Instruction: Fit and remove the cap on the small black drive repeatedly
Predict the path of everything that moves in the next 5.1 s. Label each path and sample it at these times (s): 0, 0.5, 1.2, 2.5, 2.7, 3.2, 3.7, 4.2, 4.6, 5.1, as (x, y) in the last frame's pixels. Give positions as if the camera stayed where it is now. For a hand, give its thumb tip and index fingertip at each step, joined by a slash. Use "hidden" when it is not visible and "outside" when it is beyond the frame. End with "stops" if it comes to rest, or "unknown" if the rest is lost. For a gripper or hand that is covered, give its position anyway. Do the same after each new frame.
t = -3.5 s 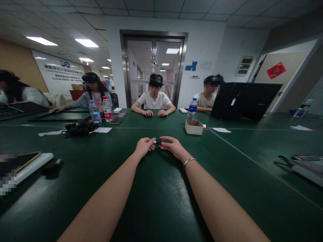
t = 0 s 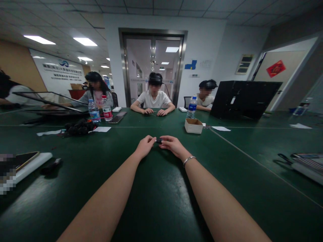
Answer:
small black drive: (158, 141) (158, 141) (158, 141) (158, 141) (158, 141) (158, 142) (158, 143) (182, 138) (222, 148) (233, 146)
left hand: (155, 137)/(154, 144) (156, 139)/(155, 143) (154, 138)/(154, 144) (155, 139)/(155, 144) (155, 138)/(155, 144) (155, 138)/(154, 146) (152, 144)/(149, 144) (71, 157)/(68, 154) (79, 153)/(79, 153) (143, 144)/(142, 143)
right hand: (162, 142)/(160, 138) (161, 142)/(160, 138) (161, 142)/(160, 138) (162, 142)/(160, 138) (162, 142)/(160, 138) (159, 143)/(160, 139) (156, 144)/(156, 146) (175, 134)/(178, 136) (220, 138)/(218, 142) (222, 143)/(227, 145)

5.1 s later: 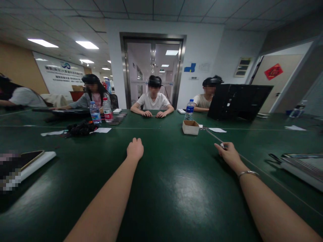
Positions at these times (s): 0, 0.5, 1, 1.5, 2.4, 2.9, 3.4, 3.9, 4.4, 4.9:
small black drive: (223, 146) (219, 149) hidden hidden (224, 155) stops
small black drive: hidden hidden hidden hidden hidden hidden (144, 143) (147, 143) (151, 140) (150, 140)
left hand: (141, 144)/(140, 144) (147, 145)/(147, 146) (147, 145)/(148, 146) (147, 145)/(148, 146) (147, 145)/(148, 146) (145, 141)/(147, 142) (143, 136)/(147, 136) (144, 135)/(145, 135) (147, 136)/(146, 136) (148, 137)/(146, 137)
right hand: (215, 143)/(221, 145) (222, 143)/(219, 146) (216, 145)/(221, 144) (222, 142)/(221, 144) (227, 149)/(230, 152) (229, 146)/(230, 148) (150, 146)/(150, 145) (146, 147)/(147, 145) (150, 142)/(150, 140) (152, 139)/(152, 137)

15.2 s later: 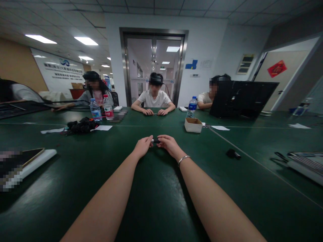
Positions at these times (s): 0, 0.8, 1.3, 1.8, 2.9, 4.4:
small black drive: (232, 154) (232, 154) (223, 149) (176, 144) (164, 143) (168, 141)
small black drive: (156, 141) hidden hidden hidden (53, 176) (53, 176)
small dark drive cap: (152, 141) hidden hidden hidden (66, 158) (66, 158)
left hand: (152, 136)/(153, 143) (105, 140)/(103, 143) (68, 149)/(65, 155) (68, 148)/(65, 153) (95, 149)/(94, 148) (107, 151)/(107, 152)
right hand: (158, 139)/(158, 137) (177, 140)/(176, 139) (220, 149)/(220, 147) (174, 146)/(175, 140) (161, 135)/(163, 137) (168, 134)/(166, 135)

